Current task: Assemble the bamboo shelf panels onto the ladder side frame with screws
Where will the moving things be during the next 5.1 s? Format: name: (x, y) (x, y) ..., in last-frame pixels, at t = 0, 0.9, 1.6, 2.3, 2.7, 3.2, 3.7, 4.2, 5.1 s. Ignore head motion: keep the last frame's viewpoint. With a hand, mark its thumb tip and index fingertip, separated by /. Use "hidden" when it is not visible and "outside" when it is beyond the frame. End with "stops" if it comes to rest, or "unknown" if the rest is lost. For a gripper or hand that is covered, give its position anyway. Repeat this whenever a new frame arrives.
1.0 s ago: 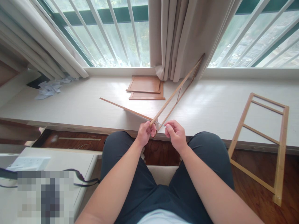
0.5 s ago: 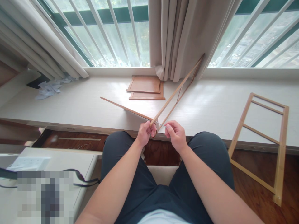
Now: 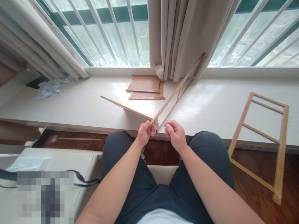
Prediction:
right hand: (167, 125)/(165, 127) (166, 125)/(164, 128) (167, 125)/(164, 129) (167, 125)/(163, 130) (167, 124)/(163, 130) (166, 124)/(163, 131) (166, 125)/(162, 133) stops

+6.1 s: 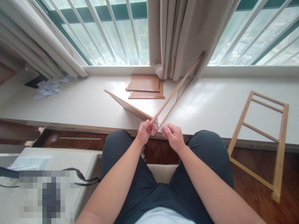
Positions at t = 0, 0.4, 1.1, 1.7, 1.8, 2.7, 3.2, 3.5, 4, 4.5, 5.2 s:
right hand: (164, 126)/(161, 133) (164, 126)/(161, 134) (164, 126)/(159, 134) (164, 126)/(160, 134) (164, 126)/(160, 133) (167, 126)/(163, 124) (164, 128)/(162, 126) (164, 129)/(161, 127) (163, 129)/(161, 128) (163, 129)/(162, 128) (163, 129)/(164, 127)

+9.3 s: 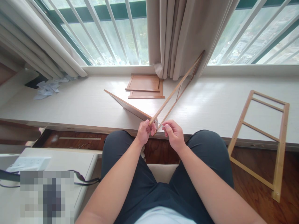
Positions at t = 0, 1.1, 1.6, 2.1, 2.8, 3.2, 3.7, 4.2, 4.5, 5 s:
left hand: (148, 119)/(155, 130) (148, 119)/(155, 130) (148, 119)/(155, 130) (148, 119)/(154, 131) (148, 119)/(154, 130) (148, 119)/(155, 130) (146, 123)/(144, 123) (153, 123)/(150, 113) stops

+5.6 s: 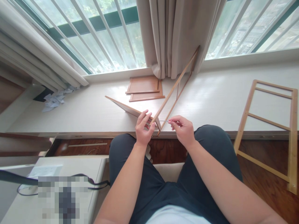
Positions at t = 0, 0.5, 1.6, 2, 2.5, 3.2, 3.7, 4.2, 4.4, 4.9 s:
right hand: (169, 121)/(169, 122) (167, 124)/(166, 125) (167, 126)/(166, 127) (164, 127)/(166, 129) (165, 125)/(166, 127) (165, 124)/(166, 128) (165, 122)/(166, 126) (166, 124)/(166, 126) (166, 125)/(166, 127) (165, 127)/(165, 129)

